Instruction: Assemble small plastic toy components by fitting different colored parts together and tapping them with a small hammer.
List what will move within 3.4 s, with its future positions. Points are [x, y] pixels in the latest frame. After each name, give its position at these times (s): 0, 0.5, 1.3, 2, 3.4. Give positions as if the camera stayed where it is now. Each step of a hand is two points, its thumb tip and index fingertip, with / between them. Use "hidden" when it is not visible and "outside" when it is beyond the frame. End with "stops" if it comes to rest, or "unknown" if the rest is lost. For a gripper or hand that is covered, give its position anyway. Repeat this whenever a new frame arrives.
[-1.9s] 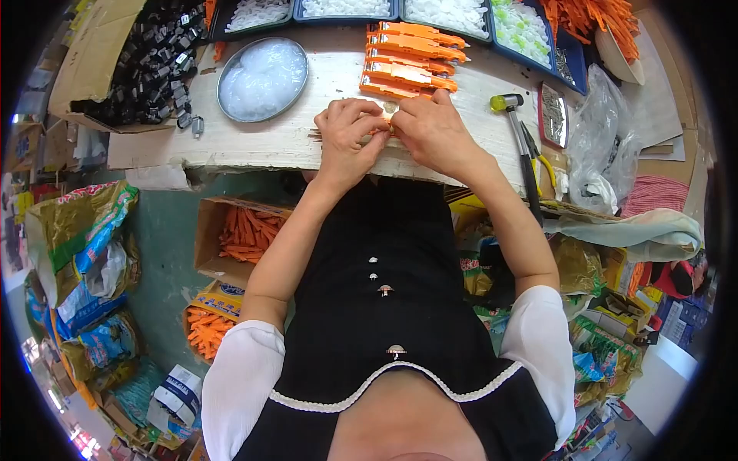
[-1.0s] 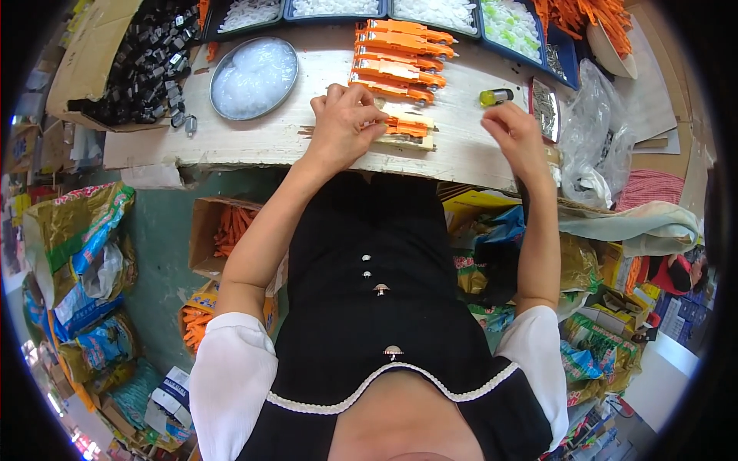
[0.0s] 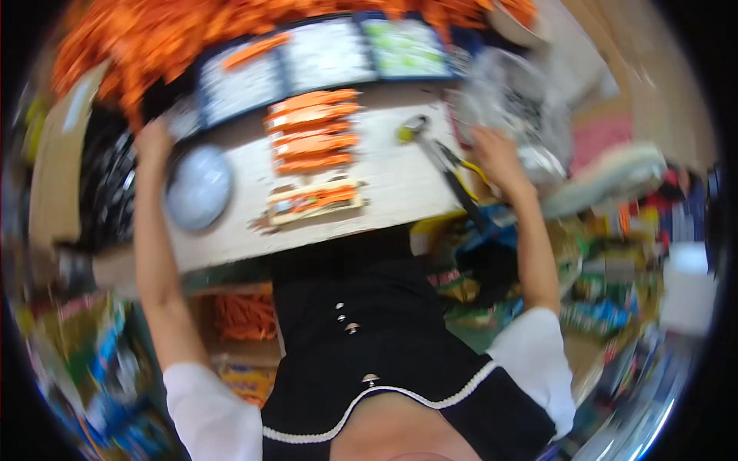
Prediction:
thin gray metal part: hidden hidden hidden [466, 117] [310, 209]
small white plastic lever: hidden hidden [163, 129] hidden [288, 208]
left hand: [166, 135]/[164, 129] [170, 132]/[168, 124] [168, 136]/[168, 131] [207, 210]/[206, 203] [283, 216]/[282, 206]
right hand: [484, 151]/[474, 131] [515, 120]/[513, 118] [531, 124]/[534, 121] [470, 127]/[469, 114] [332, 215]/[321, 206]

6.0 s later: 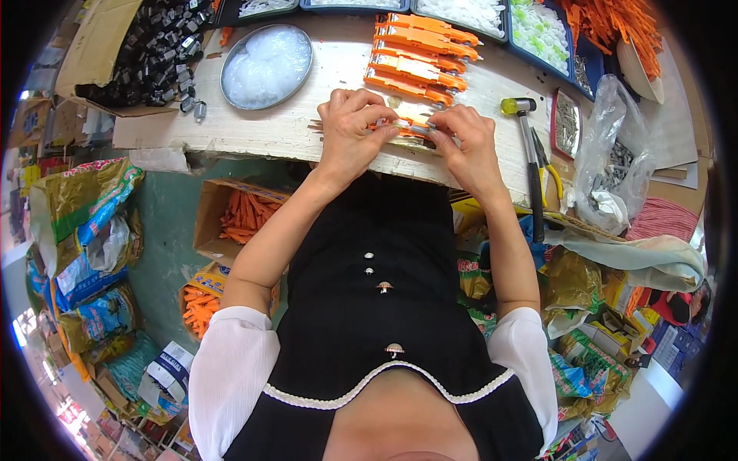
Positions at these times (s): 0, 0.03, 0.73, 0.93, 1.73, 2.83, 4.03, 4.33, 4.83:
orange toy cover shell: hidden hidden hidden hidden hidden hidden hidden [483, 71] [398, 118]
left hand: [395, 133]/[392, 119] [395, 133]/[392, 120] [393, 131]/[391, 129] [392, 131]/[392, 129] [389, 136]/[391, 130] [390, 141]/[391, 133] [388, 137]/[386, 132] [393, 129]/[394, 118] [356, 130]/[354, 100]
right hand: [435, 134]/[436, 124] [435, 134]/[436, 124] [449, 144]/[433, 132] [451, 144]/[432, 136] [446, 139]/[435, 132] outside outside [469, 73]/[480, 48] [376, 128]/[377, 108]

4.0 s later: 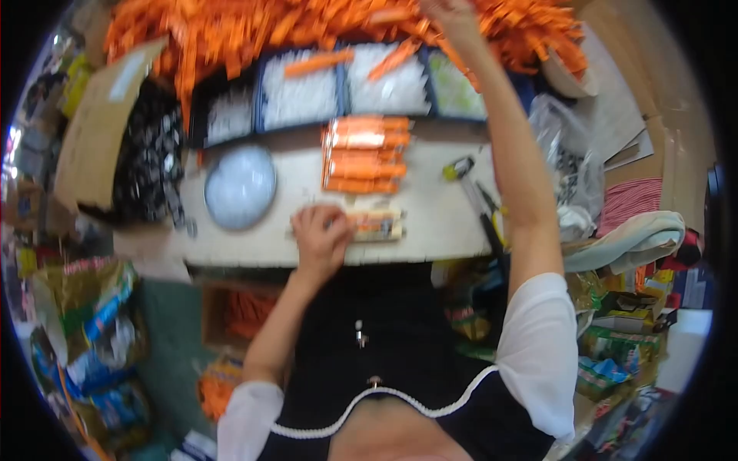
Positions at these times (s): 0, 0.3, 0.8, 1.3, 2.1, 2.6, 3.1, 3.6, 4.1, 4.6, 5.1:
small hammer with yellow tip: [481, 207] [481, 207] [481, 207] [481, 207] [447, 231] [432, 242] [431, 236] [402, 226] [386, 230] [436, 212] [472, 209]
orange toy base shell: [363, 221] [363, 221] [363, 221] [363, 221] [363, 221] hidden hidden hidden hidden [361, 223] [367, 193]
orange toy cover shell: hidden [418, 147] [357, 208] [358, 208] [361, 209] [361, 209] [361, 209] [361, 209] [361, 209] [365, 211] [369, 185]
left hand: [350, 230]/[348, 227] [353, 223]/[351, 215] [322, 232]/[315, 209] [321, 224]/[323, 199] [314, 225]/[361, 218] [320, 227]/[361, 218] [324, 216]/[350, 193] [326, 224]/[334, 187] [368, 256]/[382, 237] [351, 238]/[360, 223] [348, 200]/[356, 186]
right hand: [417, 9]/[414, 4] [400, 162]/[405, 135] [338, 226]/[335, 211] [336, 226]/[332, 210] [428, 215]/[427, 204] [401, 226]/[409, 223] [394, 220]/[405, 216] [363, 198]/[374, 196] [346, 206]/[350, 196] [408, 191]/[410, 186] [454, 184]/[458, 170]

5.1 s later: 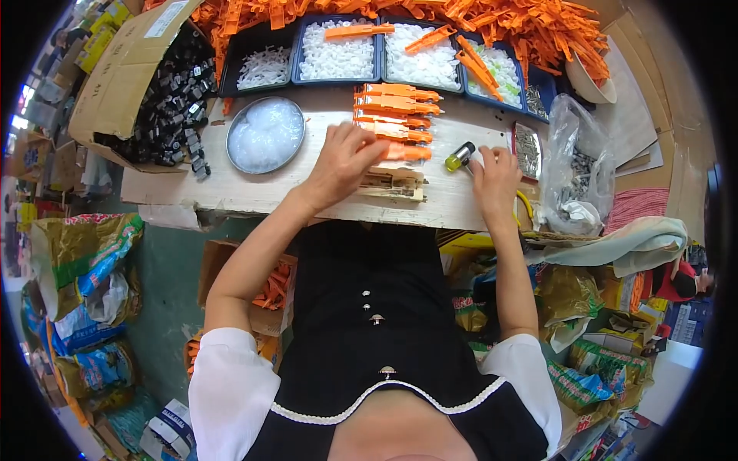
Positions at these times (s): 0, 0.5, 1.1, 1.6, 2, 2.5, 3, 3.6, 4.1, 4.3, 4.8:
orange toy base shell: [359, 31] [350, 31] [355, 31] [386, 179] [378, 181] stops
small black and silver cap: hidden hidden hidden hidden [210, 186] [350, 178] stops
left hand: [374, 160]/[385, 146] [376, 125]/[381, 116] [216, 168]/[205, 169] [217, 179]/[213, 176] [217, 185]/[209, 179] [348, 180]/[349, 167] [341, 172]/[338, 169] [345, 143]/[342, 134] [326, 48]/[322, 42] [323, 48]/[323, 43] [341, 62]/[345, 55]
right hand: [475, 163]/[481, 150] [370, 44]/[362, 35] [367, 38]/[359, 30] [372, 195]/[363, 170] [356, 194]/[353, 170] [390, 180]/[388, 171] [388, 178]/[387, 171] [512, 155]/[512, 149] [570, 159]/[567, 156] [567, 157]/[565, 155] [517, 132]/[515, 130]

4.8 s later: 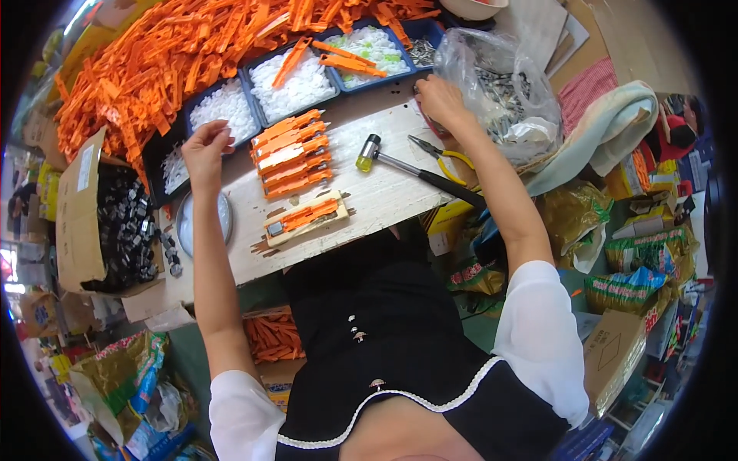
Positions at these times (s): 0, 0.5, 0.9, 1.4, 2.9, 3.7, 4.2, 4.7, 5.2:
small white plastic gear: [228, 130] [258, 188] [277, 222] [299, 229] [290, 226] hidden hidden hidden hidden
left hand: [226, 131]/[227, 123] [258, 195]/[256, 184] [278, 225]/[277, 214] [301, 233]/[296, 216] [292, 231]/[290, 218] [288, 220]/[282, 210] [296, 157]/[283, 144] [276, 113]/[279, 111] [284, 93]/[283, 92]
right hand: [424, 92]/[423, 91] [435, 90]/[433, 88] [426, 94]/[421, 88] [300, 216]/[301, 215] [297, 222]/[297, 218] [300, 212]/[296, 210] [430, 106]/[426, 101] [442, 117]/[440, 113] [446, 108]/[446, 109]

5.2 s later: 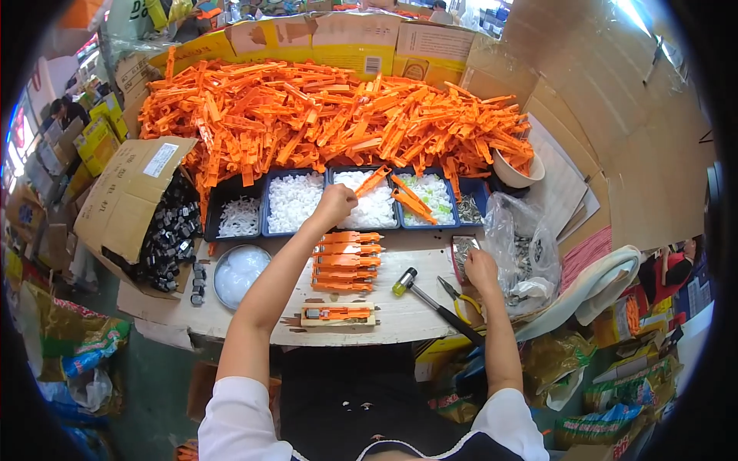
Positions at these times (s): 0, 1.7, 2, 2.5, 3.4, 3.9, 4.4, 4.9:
small white plastic gear: hidden [352, 299] [355, 318] [350, 296] hidden hidden hidden hidden
left hand: [355, 206]/[353, 204] [356, 315]/[357, 311] [357, 329]/[358, 324] [344, 304]/[348, 299] [333, 318]/[333, 304] [328, 321]/[328, 309] [329, 316]/[329, 306] [408, 220]/[407, 214]
right hand: [471, 259]/[471, 260] [361, 298]/[363, 303] [359, 319]/[360, 322] [355, 304]/[354, 300] [343, 317]/[341, 310] [345, 317]/[341, 308] [404, 285]/[403, 278] [468, 271]/[474, 263]

